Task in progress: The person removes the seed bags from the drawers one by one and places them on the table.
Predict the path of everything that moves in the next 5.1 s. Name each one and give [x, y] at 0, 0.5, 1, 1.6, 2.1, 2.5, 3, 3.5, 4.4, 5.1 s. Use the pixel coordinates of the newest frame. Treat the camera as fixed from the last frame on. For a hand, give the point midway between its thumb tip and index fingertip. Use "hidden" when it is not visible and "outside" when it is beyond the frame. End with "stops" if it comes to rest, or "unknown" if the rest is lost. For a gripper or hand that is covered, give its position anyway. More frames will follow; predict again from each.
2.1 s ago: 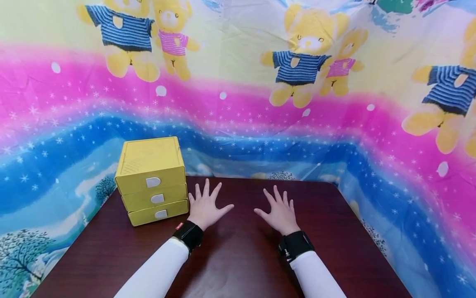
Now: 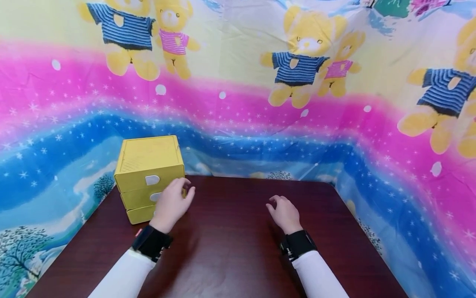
yellow three-drawer cabinet: [150, 176] [150, 176] [150, 176] [153, 177] [154, 177] [160, 176] [171, 175] [183, 175] [207, 174] [221, 176]
yellow drawer with white handle: [150, 179] [150, 179] [150, 179] [152, 179] [153, 179] [159, 179] [170, 178] [183, 177] [206, 177] [220, 178]
left hand: [191, 187] [126, 175] [117, 177] [118, 170] [118, 168] [126, 167] [138, 166] [152, 164] [178, 162] [194, 163]

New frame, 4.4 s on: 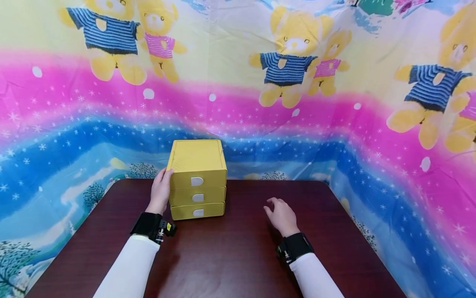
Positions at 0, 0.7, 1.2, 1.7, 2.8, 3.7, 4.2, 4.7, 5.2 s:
yellow three-drawer cabinet: [198, 178] [213, 179] [219, 179] [223, 180] stops
yellow drawer with white handle: [197, 180] [212, 182] [218, 182] [222, 182] [223, 182] [224, 183] [224, 184] [224, 187] [224, 188]
left hand: [168, 167] [184, 168] [192, 168] [196, 167] [196, 177] [196, 180] [196, 181] [196, 182] [192, 182]
right hand: [266, 206] [264, 205] [263, 203] [262, 202] [251, 198] [229, 189] [228, 189] [229, 192] [229, 195]

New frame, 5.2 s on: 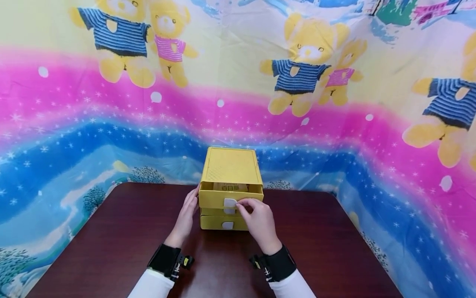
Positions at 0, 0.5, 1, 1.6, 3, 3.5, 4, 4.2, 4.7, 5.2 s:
green and white seed bag: [230, 187] [230, 187] [230, 187] [230, 187] [230, 187] [224, 196] [225, 196] [225, 196] [225, 195] [226, 192]
right hand: [236, 206] [236, 211] [237, 218] [237, 223] [244, 205] [238, 211] [239, 210] [239, 211] [243, 205] [245, 199]

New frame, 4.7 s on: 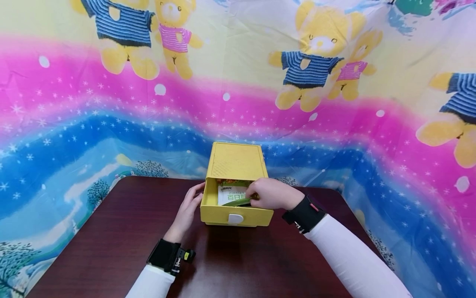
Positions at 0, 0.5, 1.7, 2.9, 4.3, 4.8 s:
green and white seed bag: [235, 196] [237, 194] [263, 159] [296, 156] [278, 194] [277, 199]
right hand: [250, 204] [252, 197] [290, 154] [320, 156] [287, 193] [284, 204]

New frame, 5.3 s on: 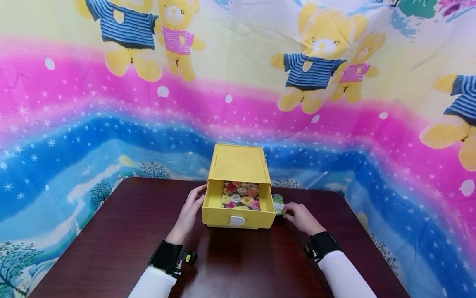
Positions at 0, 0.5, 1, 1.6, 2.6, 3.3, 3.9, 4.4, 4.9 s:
green and white seed bag: [278, 205] [277, 208] [278, 211] [278, 220] stops
right hand: [283, 217] [281, 223] [279, 229] [277, 217] [254, 206] [247, 213] [246, 212] stops

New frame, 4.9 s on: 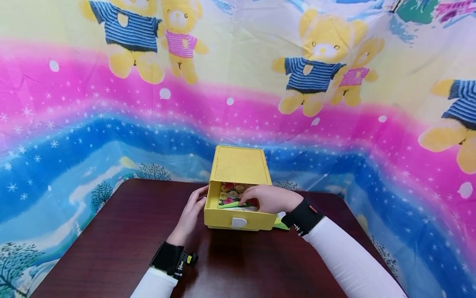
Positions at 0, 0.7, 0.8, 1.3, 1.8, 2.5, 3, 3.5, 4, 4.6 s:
flower-print seed bag: [234, 196] [235, 193] [235, 194] [236, 193] [238, 187] [247, 185] [258, 172] [278, 158] [296, 156] [298, 174]
right hand: [244, 214] [245, 203] [245, 203] [247, 201] [252, 194] [263, 184] [282, 172] [302, 163] [318, 164] [315, 181]

